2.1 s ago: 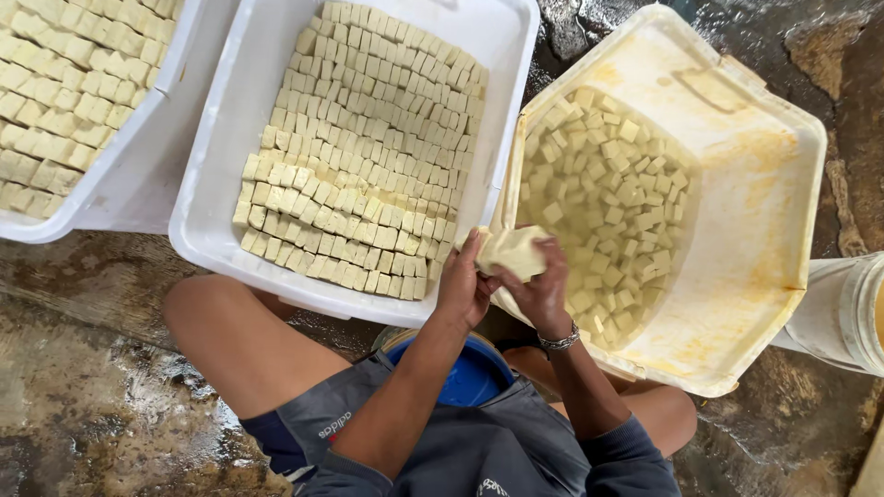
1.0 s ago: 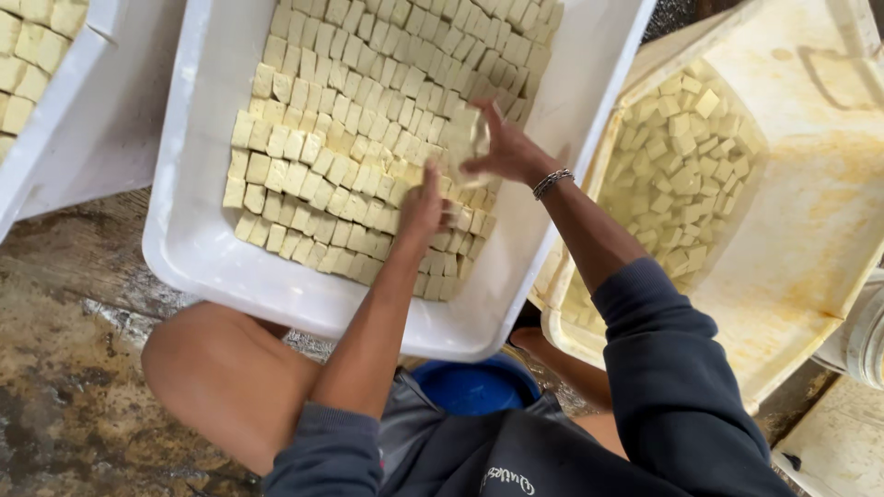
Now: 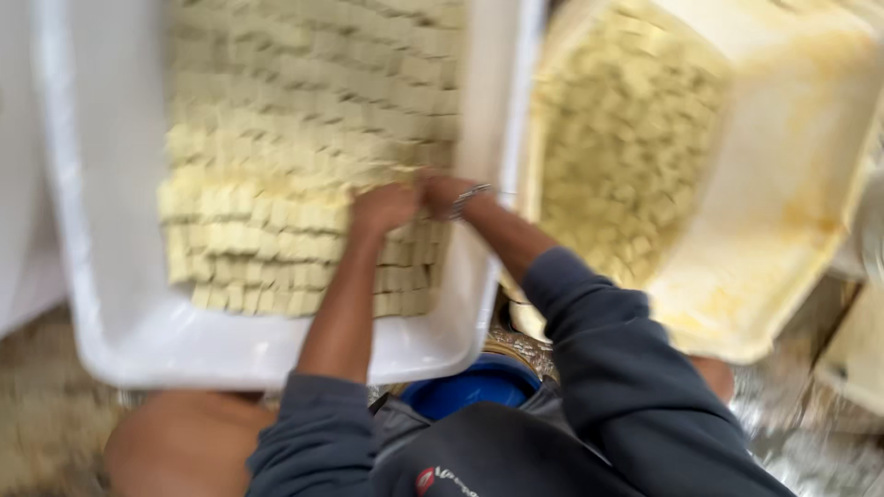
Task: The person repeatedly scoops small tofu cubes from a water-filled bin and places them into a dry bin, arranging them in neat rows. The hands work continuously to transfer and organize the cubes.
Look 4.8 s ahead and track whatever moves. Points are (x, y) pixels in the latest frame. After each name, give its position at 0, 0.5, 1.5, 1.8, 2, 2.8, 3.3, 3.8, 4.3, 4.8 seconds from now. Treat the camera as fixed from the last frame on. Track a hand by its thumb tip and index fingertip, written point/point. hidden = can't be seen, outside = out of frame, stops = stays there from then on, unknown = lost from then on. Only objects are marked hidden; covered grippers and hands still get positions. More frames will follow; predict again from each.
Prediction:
handful of tofu cubes: hidden hidden hidden hidden (675, 187) (639, 193) (613, 199) (594, 164) (547, 144) (515, 155)
left hand: (421, 172)/(400, 194) (535, 92)/(481, 59) (518, 116)/(519, 60) (512, 120)/(514, 61) (510, 122)/(510, 63) (514, 119)/(514, 63) (517, 116)/(516, 59) (519, 110)/(517, 51) (528, 112)/(526, 50) (529, 113)/(531, 49)
right hand: (435, 204)/(426, 202) (630, 202)/(633, 197) (669, 195)/(680, 179) (664, 198)/(672, 181) (669, 199)/(681, 185) (639, 205)/(647, 184) (613, 203)/(604, 195) (582, 179)/(601, 158) (544, 163)/(553, 135) (513, 171)/(515, 148)

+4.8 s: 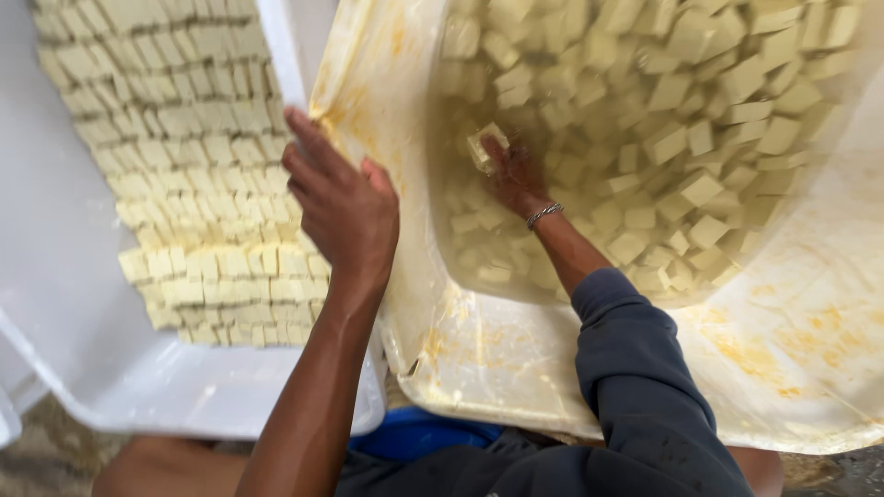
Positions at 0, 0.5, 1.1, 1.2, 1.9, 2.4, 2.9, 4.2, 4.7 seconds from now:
handful of tofu cubes: (486, 146) (486, 144) (482, 133) (462, 149) (211, 295) hidden hidden hidden hidden
left hand: (367, 164)/(280, 112) (362, 163)/(279, 113) (350, 164)/(266, 115) (360, 162)/(273, 115) (106, 337)/(112, 315) (162, 282)/(215, 288) (196, 283)/(219, 286) (357, 134)/(257, 99) (351, 145)/(253, 111)
right hand: (488, 167)/(484, 138) (489, 154)/(495, 134) (475, 172)/(519, 96) (454, 178)/(494, 100) (238, 323)/(191, 269) (259, 304)/(248, 265) (241, 267)/(239, 244) (703, 155)/(718, 134) (701, 130)/(729, 103)

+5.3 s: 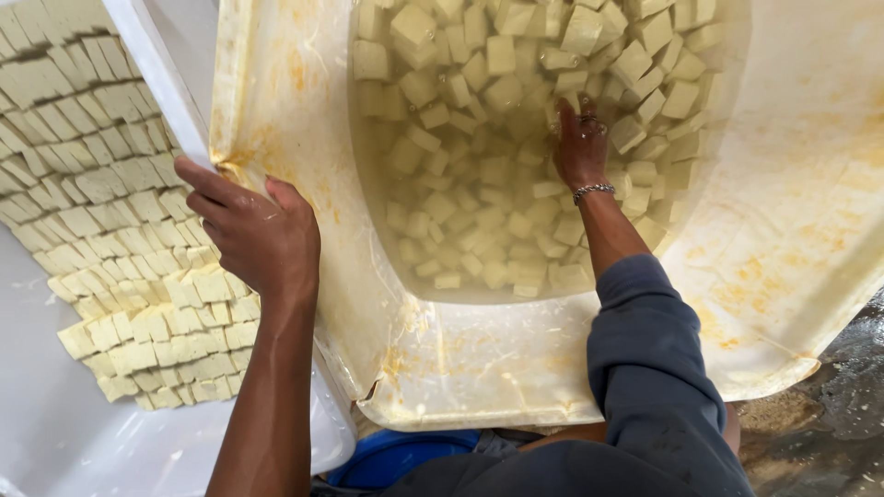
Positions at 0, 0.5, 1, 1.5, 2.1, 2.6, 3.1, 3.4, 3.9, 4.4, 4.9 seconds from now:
handful of tofu cubes: (566, 106) (515, 140) (516, 134) (485, 145) (471, 162) (484, 153) (405, 249) outside outside outside outside
left hand: (272, 183)/(167, 161) (269, 183)/(162, 163) (269, 182)/(160, 162) (267, 186)/(157, 166) (266, 184)/(156, 163) (262, 182)/(151, 162) (287, 200)/(179, 186) outside outside outside outside
right hand: (558, 130)/(563, 97) (533, 164)/(519, 128) (513, 162)/(513, 117) (480, 178)/(481, 138) (488, 187)/(466, 157) (475, 178)/(502, 120) (410, 310)/(426, 162) outside outside outside outside

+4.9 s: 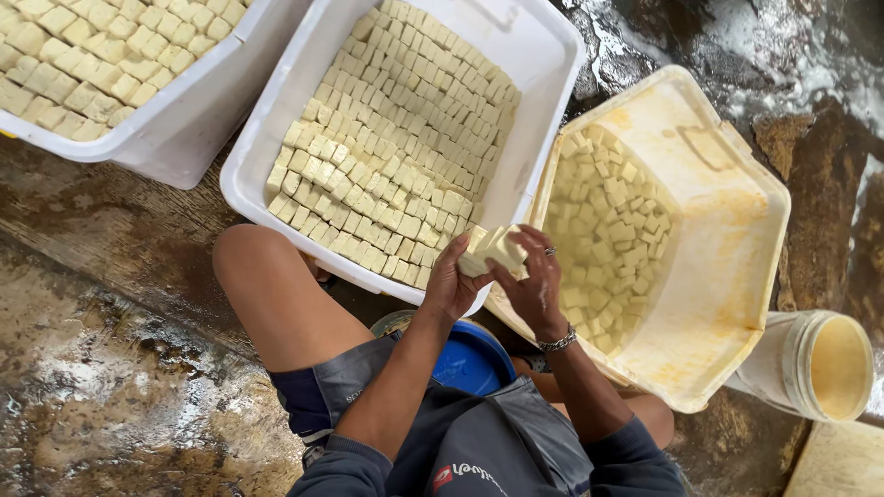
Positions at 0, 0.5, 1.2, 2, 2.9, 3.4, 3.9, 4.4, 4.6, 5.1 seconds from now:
handful of tofu cubes: (493, 251) (507, 249) (503, 245) (375, 127) hidden hidden hidden hidden hidden hidden
left hand: (461, 237)/(479, 236) (469, 238)/(494, 234) (467, 219)/(497, 226) (279, 22)/(292, 34) (303, 39)/(313, 47) (442, 137)/(435, 136) (563, 177)/(540, 159) stops
right hand: (488, 261)/(512, 235) (503, 258)/(533, 231) (481, 274)/(522, 237) (375, 149)/(370, 104) (370, 167)/(357, 154) (577, 232)/(576, 226) (625, 271)/(623, 267) (569, 211)/(577, 212) (584, 200)/(592, 207) (572, 182)/(583, 169)

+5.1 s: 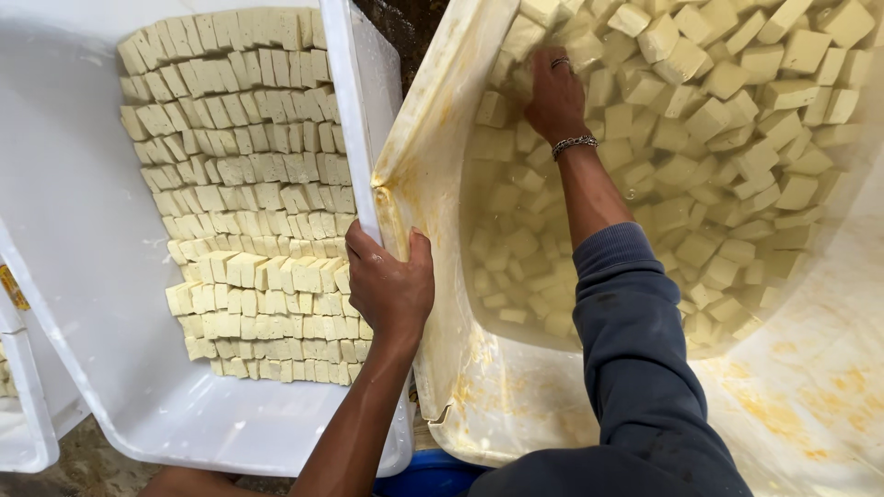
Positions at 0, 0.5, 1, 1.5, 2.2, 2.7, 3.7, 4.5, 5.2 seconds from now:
handful of tofu cubes: hidden hidden hidden (509, 105) (529, 149) outside outside (87, 391) hidden
left hand: (418, 232)/(359, 223) (414, 232)/(357, 221) (412, 237)/(356, 226) (411, 237)/(357, 225) (401, 246)/(339, 235) outside outside outside outside
right hand: (533, 96)/(537, 62) (527, 105)/(533, 73) (506, 124)/(518, 91) (484, 109)/(525, 96) (500, 174)/(576, 107) outside outside (104, 408)/(67, 373) (142, 387)/(145, 375)

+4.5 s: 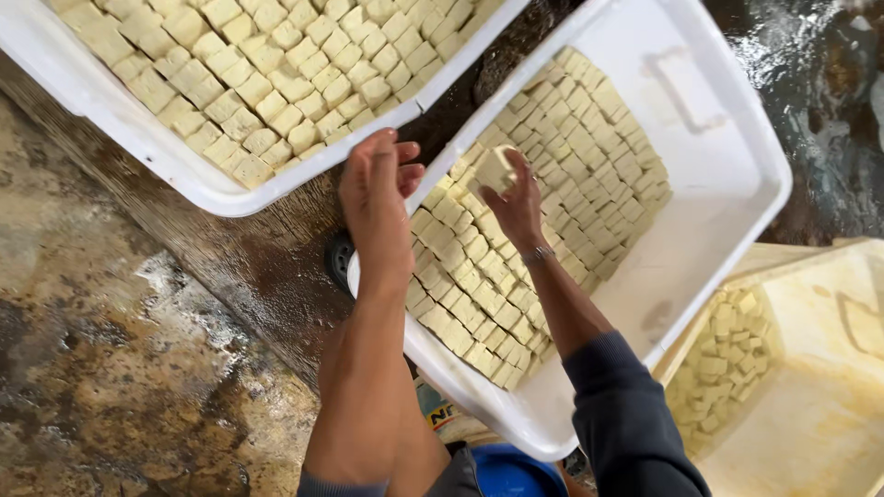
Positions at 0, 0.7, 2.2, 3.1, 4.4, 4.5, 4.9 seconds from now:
left hand: (394, 136)/(403, 126) (407, 114)/(418, 111) (692, 279)/(688, 255) (697, 289)/(698, 268) (707, 296)/(705, 270) stops
right hand: (482, 188)/(508, 150) (431, 179)/(432, 172) (740, 454)/(739, 448) (666, 353)/(673, 345) (666, 319)/(684, 323) (659, 319)/(679, 321) (702, 325)/(728, 333)

